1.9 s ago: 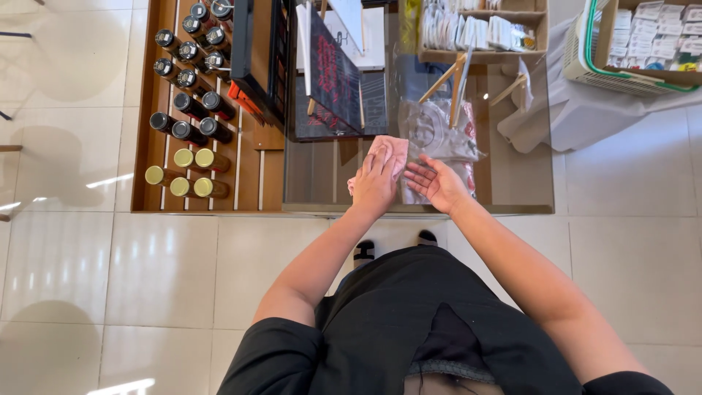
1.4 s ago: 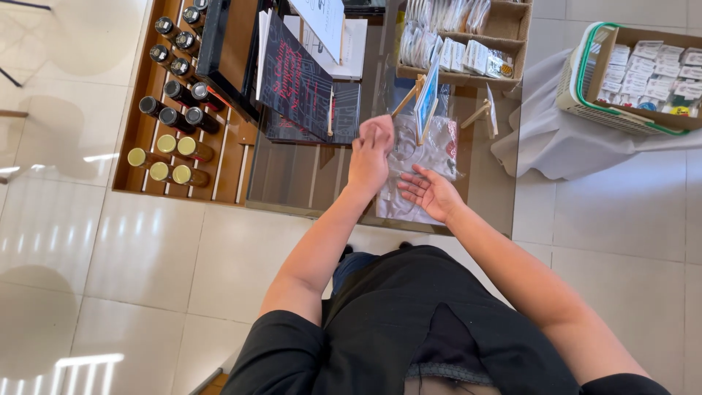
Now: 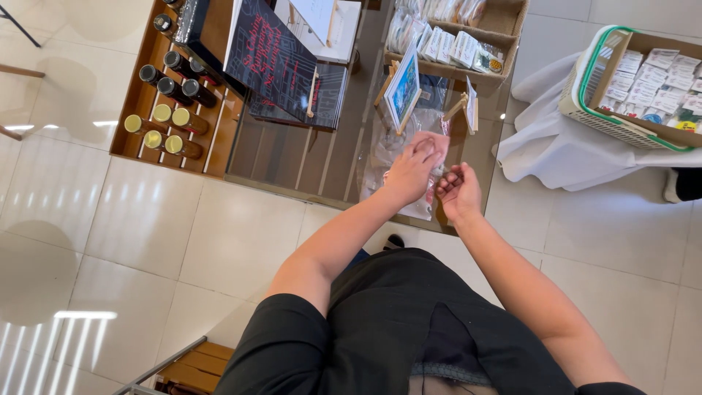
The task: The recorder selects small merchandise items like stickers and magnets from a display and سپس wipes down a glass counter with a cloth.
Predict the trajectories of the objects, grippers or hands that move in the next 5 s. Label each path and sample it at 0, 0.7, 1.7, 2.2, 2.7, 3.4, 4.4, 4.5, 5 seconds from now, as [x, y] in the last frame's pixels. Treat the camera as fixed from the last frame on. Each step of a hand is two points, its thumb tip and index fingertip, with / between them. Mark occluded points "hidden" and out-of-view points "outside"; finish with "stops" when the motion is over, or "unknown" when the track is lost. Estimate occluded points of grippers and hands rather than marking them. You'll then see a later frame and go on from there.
pink cloth: [426, 151] [377, 174] [387, 159] [398, 160] [398, 160] [398, 160] [398, 155] [402, 154] [384, 151]
dark books with red lettering and mini easel: [287, 79] [287, 79] [287, 79] [287, 79] [295, 73] [289, 74] [264, 90] stops
left hand: [427, 170]/[438, 155] [373, 192]/[386, 188] [286, 151]/[287, 150] [259, 119]/[257, 109] [263, 113]/[258, 97] [262, 111]/[258, 96] [299, 173]/[297, 178] [321, 181]/[322, 178] [386, 185]/[375, 140]
right hand: [466, 162]/[456, 168] [415, 162]/[403, 171] [349, 162]/[351, 154] [347, 138]/[352, 125] [339, 126]/[356, 115] [334, 122]/[349, 114] [358, 169]/[355, 151] [367, 179]/[368, 156] [379, 170]/[382, 160]

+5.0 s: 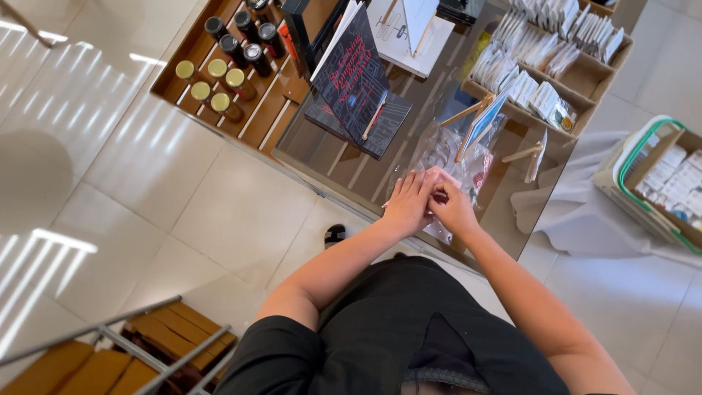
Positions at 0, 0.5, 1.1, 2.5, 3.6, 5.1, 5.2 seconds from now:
pink cloth: [432, 184] [389, 139] [327, 166] [347, 179] [395, 192] [467, 220] [455, 214]
left hand: [432, 220]/[434, 174] [385, 157]/[391, 132] [325, 186]/[328, 169] [335, 201]/[353, 183] [402, 213]/[410, 199] [461, 239]/[482, 225] [444, 229]/[465, 216]
right hand: [427, 202]/[431, 193] [414, 164]/[411, 149] [402, 151]/[397, 143] [397, 159]/[395, 149] [452, 204]/[444, 196] [518, 211]/[504, 219] [521, 212]/[507, 221]

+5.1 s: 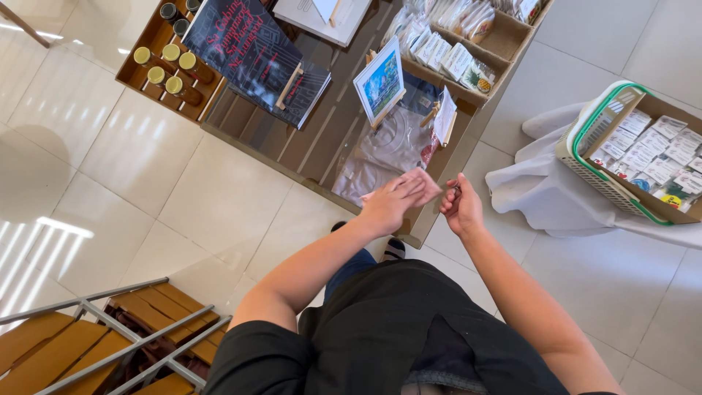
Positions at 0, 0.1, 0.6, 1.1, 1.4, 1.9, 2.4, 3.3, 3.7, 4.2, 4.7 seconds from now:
pink cloth: [415, 188] [403, 182] [403, 189] [405, 210] [393, 180] [346, 168] [428, 175] [486, 122] [464, 182] [402, 166] [340, 155]
left hand: [401, 205]/[423, 191] [386, 196]/[408, 183] [392, 203]/[415, 191] [388, 225]/[414, 215] [383, 197]/[402, 183] [341, 189]/[358, 176] [417, 196]/[434, 183] [484, 143]/[497, 121] [453, 203]/[475, 184] [389, 182]/[408, 169] [335, 173]/[347, 157]
right hand: [465, 174]/[451, 184] [467, 175]/[453, 185] [466, 174]/[453, 183] [455, 169]/[443, 176] [438, 170]/[426, 178] [425, 173]/[413, 179] [473, 191]/[464, 187] [493, 188]/[482, 184] [493, 185]/[483, 182] [459, 177]/[449, 177] [400, 175]/[393, 177]

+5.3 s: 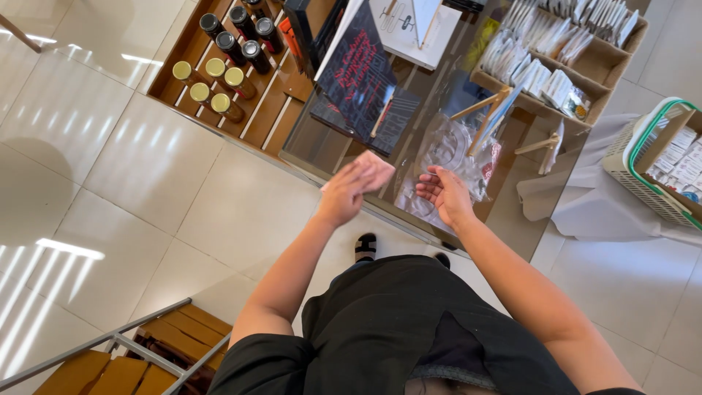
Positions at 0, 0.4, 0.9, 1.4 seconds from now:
pink cloth: [370, 172] [291, 100] [317, 79] [326, 88]
dark books with red lettering and mini easel: [360, 93] [360, 93] [367, 77] [373, 81]
left hand: [361, 191]/[376, 176] [290, 123]/[288, 97] [310, 94]/[310, 68] [318, 99]/[321, 78]
right hand: [441, 167]/[432, 168] [413, 141]/[411, 136] [407, 136]/[411, 129] [414, 141]/[409, 132]

